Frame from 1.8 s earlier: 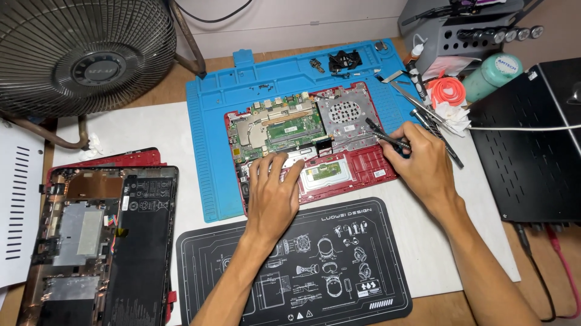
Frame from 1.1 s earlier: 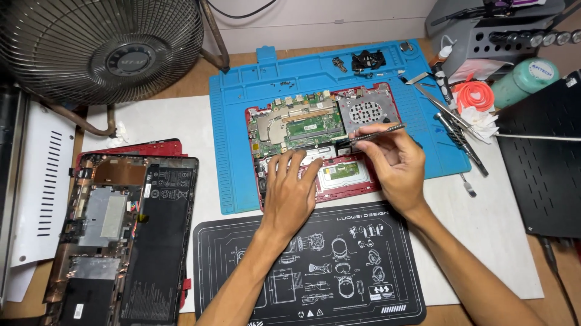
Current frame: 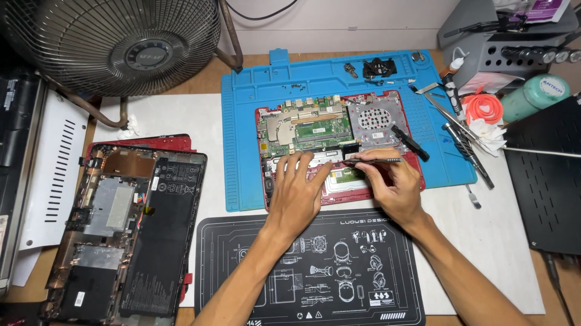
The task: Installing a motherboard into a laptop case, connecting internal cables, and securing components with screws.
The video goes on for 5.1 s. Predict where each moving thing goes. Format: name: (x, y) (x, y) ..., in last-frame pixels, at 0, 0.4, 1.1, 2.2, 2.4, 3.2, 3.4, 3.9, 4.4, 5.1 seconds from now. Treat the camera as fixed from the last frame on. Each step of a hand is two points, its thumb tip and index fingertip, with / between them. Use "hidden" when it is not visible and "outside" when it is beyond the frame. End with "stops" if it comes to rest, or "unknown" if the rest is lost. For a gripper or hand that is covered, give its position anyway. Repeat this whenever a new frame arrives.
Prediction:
metal tweezers: (370, 161) (372, 159) (398, 146) (390, 158) (389, 158) (385, 158) (385, 158) (402, 155) (397, 155) (395, 153)
left hand: (313, 177)/(329, 168) (314, 178)/(329, 168) (328, 179)/(341, 166) (339, 178)/(350, 166) (339, 178)/(350, 166) (339, 179)/(351, 167) (339, 179)/(350, 169) (339, 178)/(354, 168) stops
right hand: (361, 163)/(364, 161) (362, 161)/(366, 159) (386, 149)/(390, 143) (381, 159)/(384, 157) (379, 160)/(383, 158) (378, 161)/(381, 159) (378, 161)/(381, 159) (391, 154)/(396, 153) (388, 156)/(392, 153) (388, 155)/(391, 152)

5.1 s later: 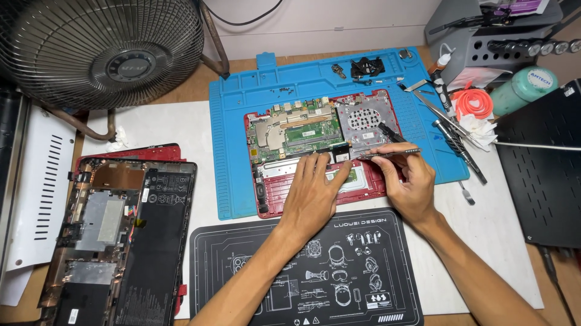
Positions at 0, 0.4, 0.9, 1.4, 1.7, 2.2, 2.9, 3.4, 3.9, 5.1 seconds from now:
metal tweezers: (385, 154) (385, 154) (387, 153) (388, 155) (389, 153) (387, 152) (416, 137) (420, 141) (408, 148) (403, 150)
left hand: (332, 180)/(348, 167) (331, 179)/(348, 167) (331, 179)/(349, 166) (331, 179)/(345, 169) (330, 178)/(347, 166) (331, 179)/(348, 167) (341, 173)/(354, 167) (352, 166)/(359, 162) (351, 166)/(359, 162) (354, 168)/(369, 161)
right hand: (378, 156)/(381, 153) (378, 155)/(380, 153) (378, 156)/(381, 152) (379, 155)/(383, 154) (380, 155)/(383, 151) (381, 156)/(383, 150) (408, 137)/(416, 128) (413, 144)/(422, 135) (402, 151)/(408, 144) (400, 152)/(404, 145)

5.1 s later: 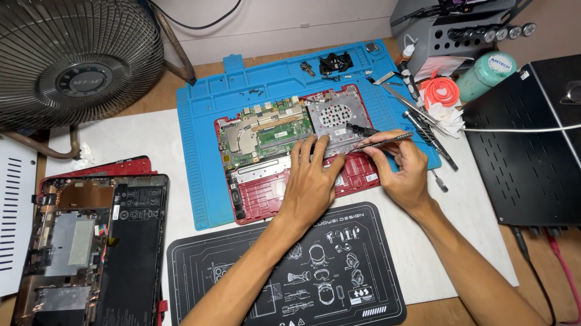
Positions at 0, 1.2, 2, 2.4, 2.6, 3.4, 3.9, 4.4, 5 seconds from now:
metal tweezers: (372, 144) (377, 143) (384, 151) (386, 153) (388, 158) (387, 158) (388, 158) (399, 135) (428, 131)
black laptop speaker module: (367, 132) (368, 133) (379, 145) (379, 147) (381, 151) (382, 153) (382, 156) stops
left hand: (327, 166)/(341, 158) (328, 168)/(340, 158) (327, 169)/(341, 159) (326, 169)/(341, 158) (326, 169)/(342, 159) (331, 169)/(345, 158) (344, 177)/(355, 161) (345, 176)/(354, 159) (362, 182)/(371, 163)
right hand: (370, 146)/(373, 139) (376, 143)/(379, 130) (379, 157)/(389, 150) (379, 157)/(389, 152) (381, 161)/(389, 156) (378, 161)/(389, 158) (377, 161)/(389, 156) (407, 144)/(397, 128) (427, 131)/(431, 125)

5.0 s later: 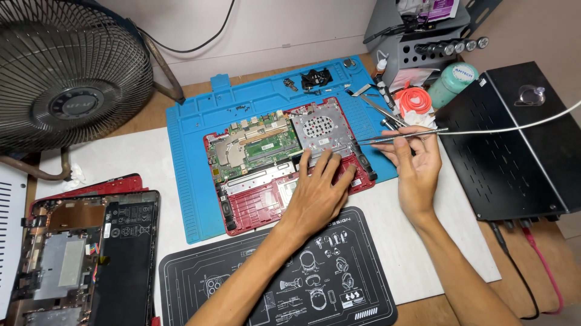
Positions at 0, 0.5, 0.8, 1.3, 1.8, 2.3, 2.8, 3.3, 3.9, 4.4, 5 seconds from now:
metal tweezers: (401, 136) (400, 139) (390, 142) (380, 146) (370, 156) (367, 160) (396, 144) (371, 157) (374, 162) (370, 170) (385, 142)
left hand: (346, 187)/(353, 169) (359, 177)/(352, 163) (354, 180)/(347, 168) (354, 180)/(347, 166) (352, 178)/(345, 163) (350, 178)/(345, 164) (349, 178)/(347, 164) (350, 179)/(350, 162) (348, 180)/(355, 160) stops
right hand: (400, 136)/(404, 131) (390, 142)/(393, 132) (381, 147)/(381, 139) (375, 150)/(373, 144) (366, 157)/(361, 155) (362, 159)/(355, 161) (393, 145)/(384, 142) (359, 160)/(359, 153) (375, 162)/(365, 163) (373, 168)/(362, 168) (381, 152)/(385, 144)

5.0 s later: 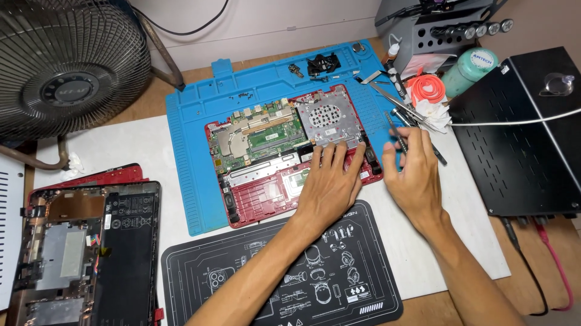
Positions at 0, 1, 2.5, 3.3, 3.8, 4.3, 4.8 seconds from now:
metal tweezers: (398, 134) (376, 148) stops
left hand: (356, 173)/(363, 148) (358, 175)/(361, 152) (306, 182)/(303, 159) (305, 183)/(301, 157) (300, 175)/(294, 152) stops
right hand: (392, 144)/(396, 135) (367, 146)/(367, 140) (313, 158)/(304, 150) (312, 158)/(303, 149) (308, 157)/(310, 143) stops

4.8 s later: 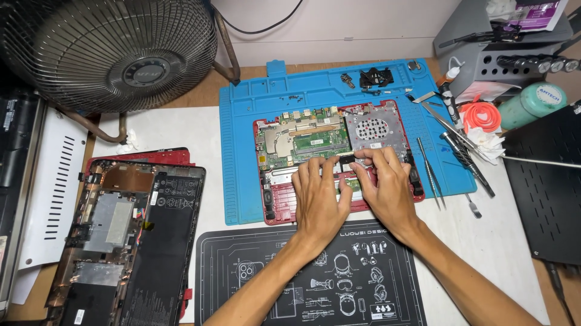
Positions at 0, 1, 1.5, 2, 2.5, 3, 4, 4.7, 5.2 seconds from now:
left hand: (340, 184)/(337, 161) (342, 187)/(343, 166) (331, 166)/(337, 156) (328, 163)/(339, 157) (329, 162)/(339, 161) (329, 163)/(339, 163) (337, 173)/(346, 165) (342, 176)/(350, 166) (345, 177)/(351, 165)
right hand: (350, 167)/(355, 157) (350, 170)/(348, 163) (350, 169)/(348, 165) (351, 171)/(348, 164) (364, 159)/(358, 155) (364, 158)/(362, 159) (370, 162)/(360, 159) (368, 162)/(363, 158) (434, 146)/(436, 146)

